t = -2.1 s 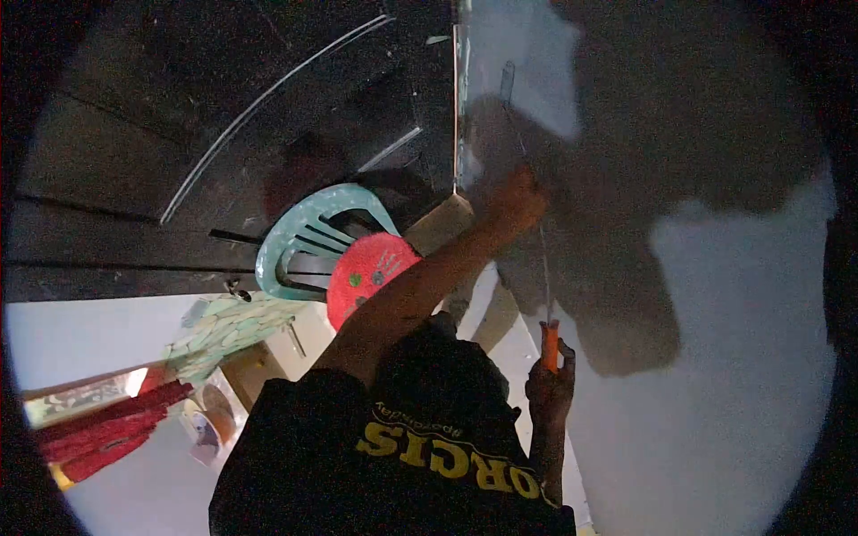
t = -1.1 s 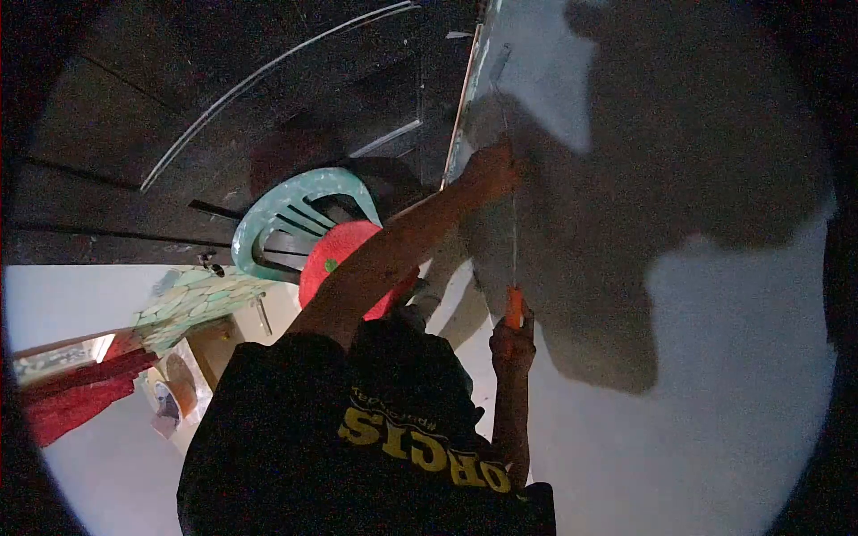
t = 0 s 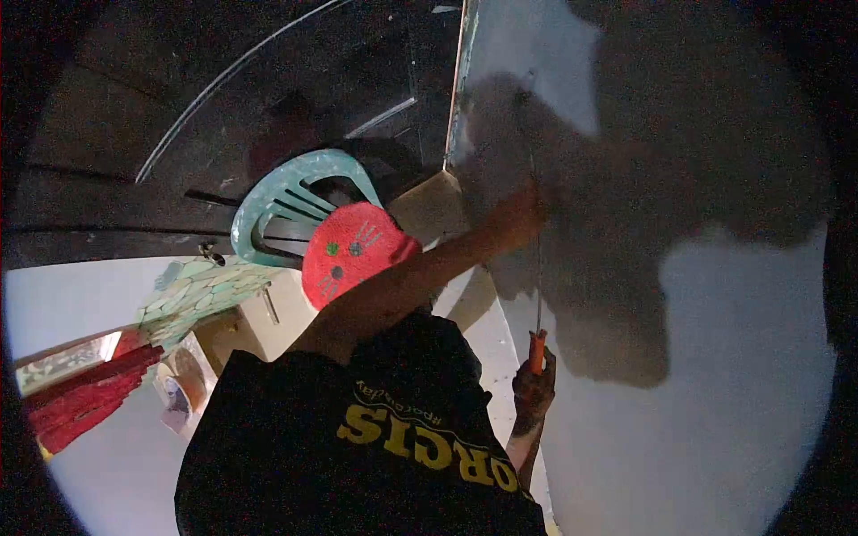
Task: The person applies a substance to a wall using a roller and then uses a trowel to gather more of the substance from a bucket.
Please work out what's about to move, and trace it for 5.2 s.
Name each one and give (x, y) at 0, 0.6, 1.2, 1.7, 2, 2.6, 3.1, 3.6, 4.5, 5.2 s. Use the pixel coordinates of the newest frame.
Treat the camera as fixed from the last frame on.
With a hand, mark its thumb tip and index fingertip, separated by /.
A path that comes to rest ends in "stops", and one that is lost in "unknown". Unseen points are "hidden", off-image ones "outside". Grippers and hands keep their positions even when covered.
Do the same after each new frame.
long paint roller with orange handle: (539, 230) (504, 163) (522, 200) (514, 211) (521, 231) (504, 205) (501, 188) (508, 230) (507, 228) (479, 187)
left hand: (541, 209)/(533, 192) (499, 137)/(494, 132) (527, 167)/(524, 154) (516, 191)/(504, 168) (527, 213)/(515, 189) (506, 189)/(494, 170) (504, 167)/(498, 149) (510, 217)/(503, 201) (507, 213)/(497, 196) (478, 161)/(474, 148)
right hand: (531, 362)/(539, 345) (504, 292)/(518, 270) (523, 323)/(535, 305) (497, 333)/(504, 321) (510, 342)/(511, 338) (490, 319)/(492, 316) (499, 303)/(498, 297) (496, 339)/(496, 334) (496, 333)/(496, 330) (475, 275)/(476, 273)

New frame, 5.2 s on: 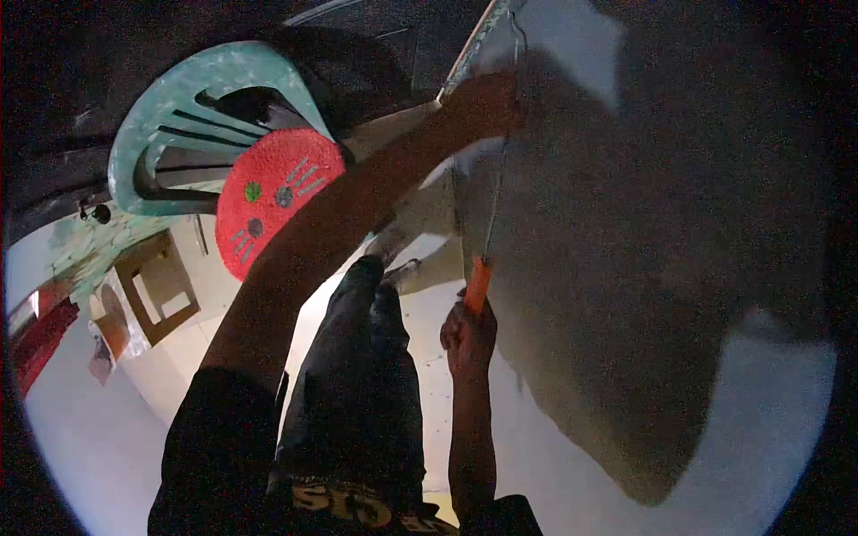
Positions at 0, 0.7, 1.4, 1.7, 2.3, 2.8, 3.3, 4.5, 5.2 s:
long paint roller with orange handle: (504, 154) (486, 169) (495, 227) (473, 158) (487, 211) (487, 221) (474, 212) (470, 203) (468, 229)
left hand: (512, 109)/(511, 87) (490, 126)/(490, 116) (504, 189)/(496, 155) (493, 118)/(480, 90) (497, 178)/(493, 159) (495, 199)/(486, 170) (483, 194)/(479, 175) (436, 291)/(435, 280) (430, 321)/(426, 317)
right hand: (456, 306)/(458, 298) (434, 311)/(440, 301) (445, 343)/(451, 332) (428, 278)/(434, 268) (449, 321)/(452, 310) (449, 335)/(454, 326) (434, 288)/(443, 299) (425, 284)/(425, 285) (411, 310)/(415, 304)

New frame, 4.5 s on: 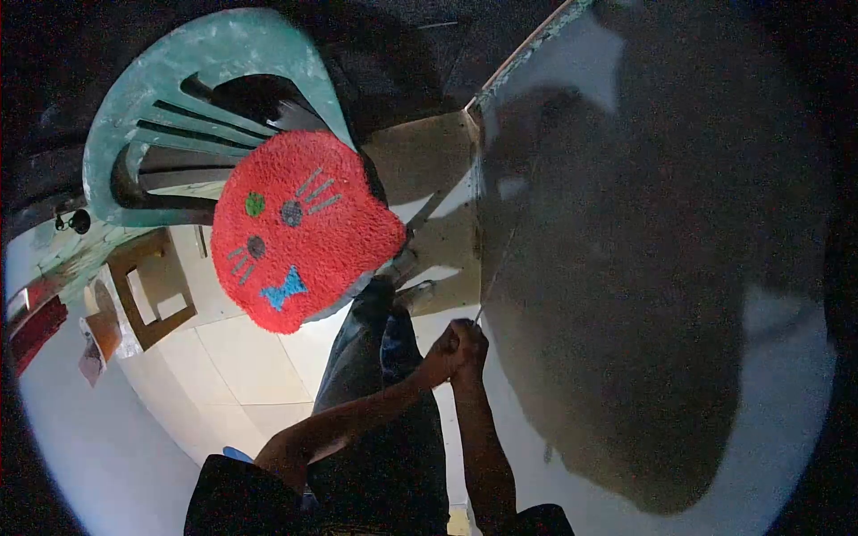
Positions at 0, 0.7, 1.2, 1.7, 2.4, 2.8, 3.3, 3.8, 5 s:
long paint roller with orange handle: (511, 239) (504, 267) (502, 185) (507, 205) (507, 185) (510, 192) (503, 193) (499, 188) (490, 196)
left hand: (466, 339)/(464, 323) (453, 366)/(447, 359) (464, 282)/(461, 282) (459, 301)/(460, 304) (474, 289)/(474, 279) (470, 293)/(471, 281) (471, 299)/(468, 287) (465, 268)/(461, 282) (453, 279)/(456, 286)
right hand: (453, 328)/(452, 329) (435, 356)/(440, 349) (451, 263)/(453, 268) (451, 293)/(453, 298) (457, 273)/(456, 272) (462, 274)/(461, 276) (458, 270)/(459, 277) (455, 275)/(450, 270) (442, 268)/(444, 269)

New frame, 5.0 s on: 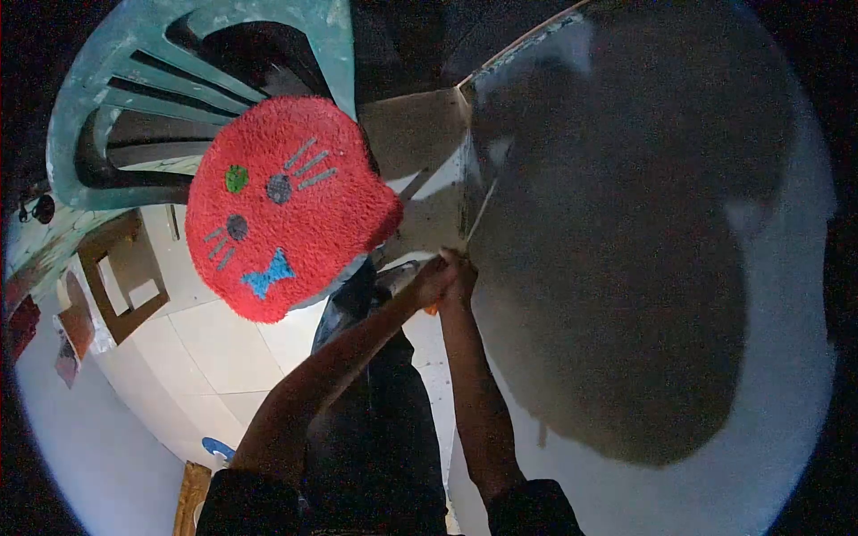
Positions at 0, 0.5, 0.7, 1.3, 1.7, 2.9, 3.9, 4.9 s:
long paint roller with orange handle: (496, 177) (481, 171) (480, 166) (479, 168) (473, 172) (492, 183) (499, 243) (496, 256)
left hand: (458, 263)/(458, 269) (438, 250)/(437, 261) (437, 242)/(432, 261) (447, 239)/(447, 244) (443, 239)/(443, 241) (450, 280)/(455, 279) (447, 347)/(446, 338) (447, 356)/(446, 350)
right hand: (441, 250)/(442, 252) (431, 235)/(427, 235) (435, 230)/(429, 227) (434, 229)/(430, 226) (420, 232)/(418, 230) (447, 256)/(440, 260) (441, 320)/(436, 332) (431, 335)/(433, 346)

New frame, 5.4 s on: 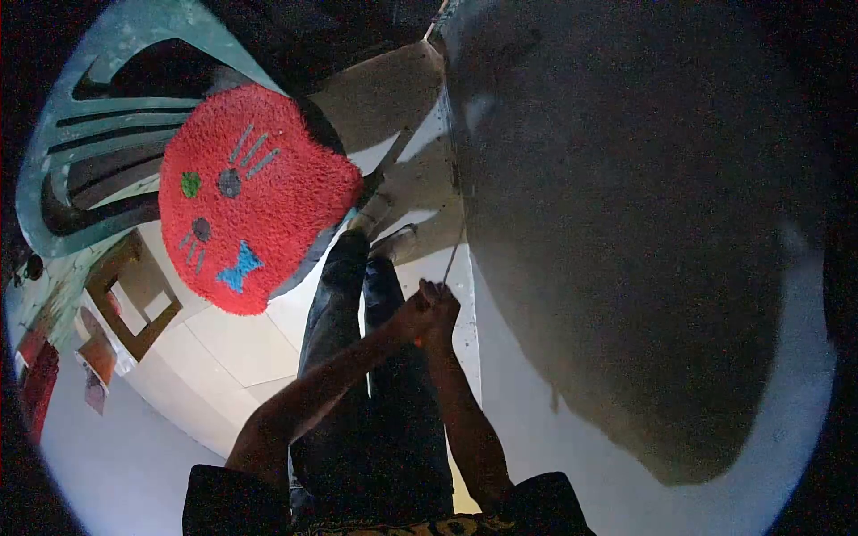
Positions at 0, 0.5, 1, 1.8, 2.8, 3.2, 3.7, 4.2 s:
long paint roller with orange handle: (476, 190) (463, 135) (469, 150) (449, 120) (441, 116) (431, 115) (435, 130) (438, 124)
left hand: (438, 307)/(439, 295) (434, 250)/(439, 244) (412, 266)/(428, 258) (414, 251)/(398, 220) (406, 234)/(392, 206) (397, 226)/(385, 202) (402, 237)/(390, 211) (408, 233)/(397, 208)
right hand: (418, 285)/(419, 295) (424, 225)/(421, 239) (418, 252)/(423, 267) (403, 209)/(410, 207) (399, 194)/(401, 197) (389, 185)/(393, 187) (388, 211)/(389, 215) (400, 199)/(399, 203)

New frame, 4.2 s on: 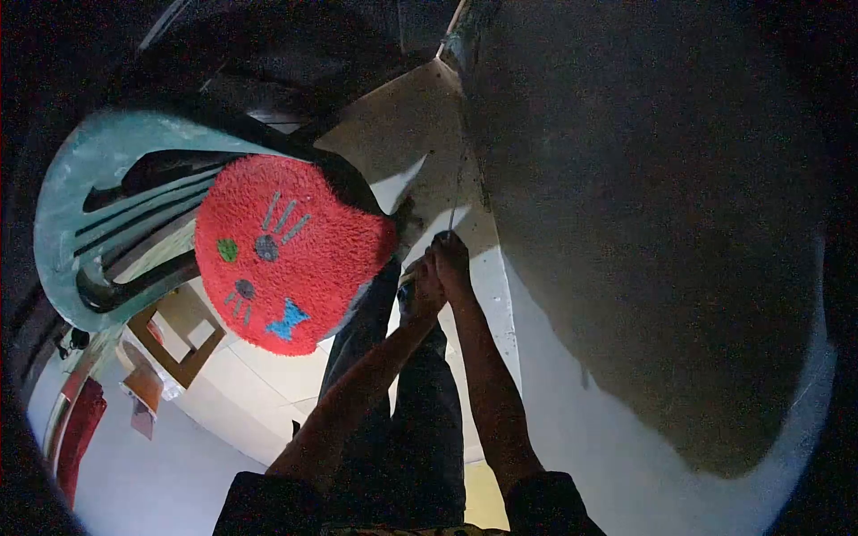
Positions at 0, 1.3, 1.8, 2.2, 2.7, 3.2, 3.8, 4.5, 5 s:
long paint roller with orange handle: (463, 161) (471, 211) (478, 222) (462, 186) (484, 231) (474, 215) (479, 232) (508, 316) (506, 296)
left hand: (443, 271)/(430, 248) (440, 318)/(434, 295) (441, 329)/(436, 306) (432, 287)/(425, 263) (447, 339)/(440, 319) (444, 313)/(437, 294) (451, 332)/(437, 314) (456, 413)/(455, 392) (460, 403)/(454, 376)
right hand: (432, 242)/(431, 245) (432, 285)/(431, 286) (436, 301)/(435, 300) (422, 265)/(422, 266) (443, 312)/(441, 314) (439, 289)/(441, 291) (443, 314)/(442, 313) (450, 399)/(453, 395) (460, 376)/(461, 372)

